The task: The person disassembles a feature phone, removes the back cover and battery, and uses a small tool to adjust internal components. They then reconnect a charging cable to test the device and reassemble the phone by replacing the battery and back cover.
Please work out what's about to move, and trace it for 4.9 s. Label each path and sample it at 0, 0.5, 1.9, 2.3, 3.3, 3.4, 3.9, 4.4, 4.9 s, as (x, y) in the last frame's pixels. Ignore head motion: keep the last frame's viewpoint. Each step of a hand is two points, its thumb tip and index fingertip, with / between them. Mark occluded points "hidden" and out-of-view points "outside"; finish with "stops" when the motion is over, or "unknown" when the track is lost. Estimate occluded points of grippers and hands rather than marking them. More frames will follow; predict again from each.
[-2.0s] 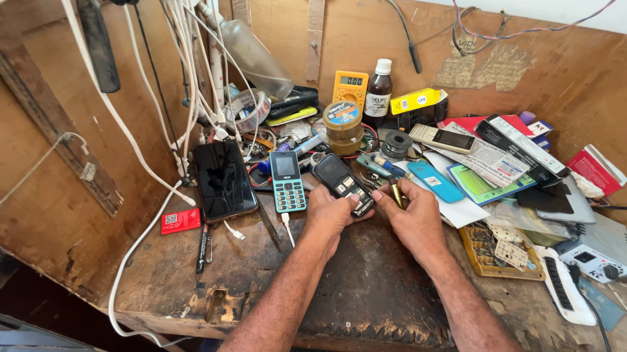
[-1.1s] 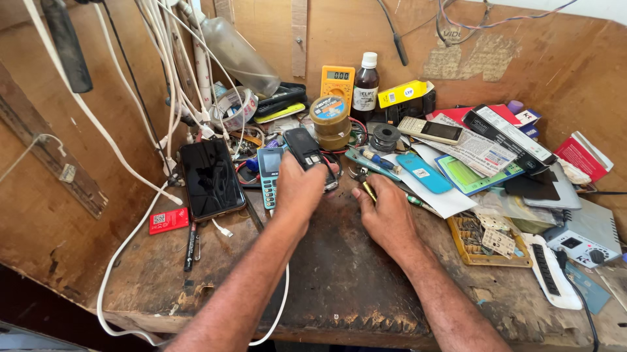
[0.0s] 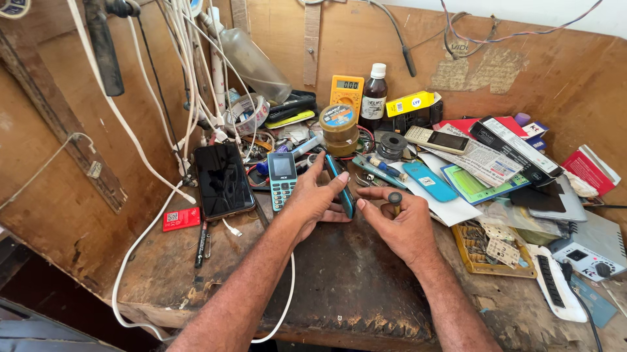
black and blue feature phone: (339, 185) (342, 185) (342, 185) (349, 190) (346, 190) (347, 190) (353, 189) (358, 189) (353, 181)
small brass screwdriver: (395, 203) (390, 204) (388, 188) (391, 191) (387, 197) (383, 197) (376, 204) (380, 201) (382, 200)
left hand: (345, 176)/(321, 154) (351, 176)/(337, 153) (351, 172)/(335, 150) (358, 175)/(339, 157) (359, 186)/(332, 159) (359, 187)/(332, 159) (365, 188)/(343, 155) (370, 185)/(349, 157) (362, 177)/(355, 154)
right hand: (362, 207)/(361, 194) (362, 206)/(358, 194) (355, 196)/(359, 203) (361, 189)/(365, 205) (380, 194)/(387, 192) (376, 202)/(383, 196) stops

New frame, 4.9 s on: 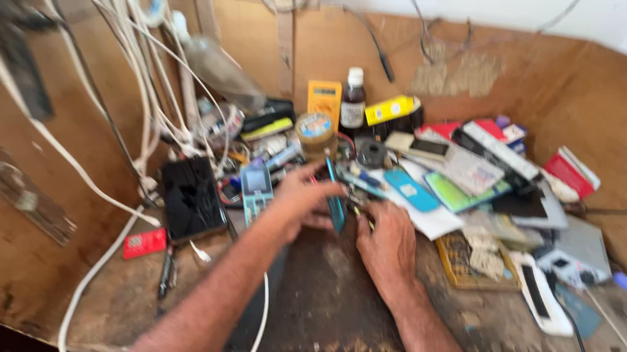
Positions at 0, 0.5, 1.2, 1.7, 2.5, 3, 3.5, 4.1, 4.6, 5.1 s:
black and blue feature phone: (333, 195) (325, 198) (318, 199) (324, 208) (323, 200) stops
small brass screwdriver: (362, 217) (360, 226) (360, 234) (360, 239) stops
left hand: (341, 191)/(335, 165) (333, 187)/(336, 182) (327, 190)/(327, 176) (336, 202)/(323, 178) (336, 193)/(315, 165) (332, 191)/(309, 166) (340, 214)/(310, 165) (338, 215)/(310, 166) (328, 208)/(306, 169) (326, 207)/(308, 166)
right hand: (359, 217)/(363, 209) (351, 224)/(354, 217) (342, 205)/(367, 196) (348, 213)/(357, 211) (342, 223)/(342, 209) (339, 226)/(340, 207) (340, 225)/(349, 194) (340, 225)/(348, 196) (337, 227)/(345, 199) (337, 230)/(339, 205)

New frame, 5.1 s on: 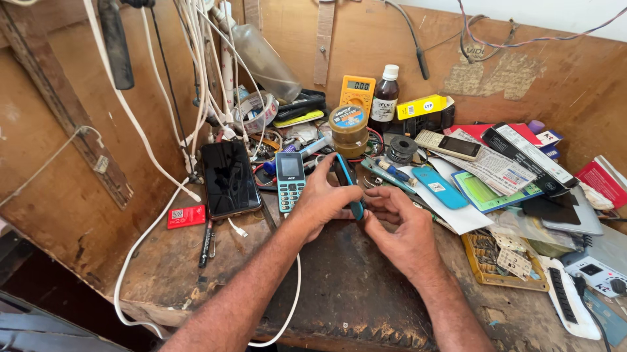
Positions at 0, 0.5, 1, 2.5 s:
left hand: (357, 192)/(338, 153) (369, 203)/(353, 150) (371, 203)/(354, 150) (366, 200)/(373, 166)
right hand: (366, 215)/(369, 192) (371, 188)/(366, 171) (374, 191)/(365, 171) (368, 166)/(360, 156)

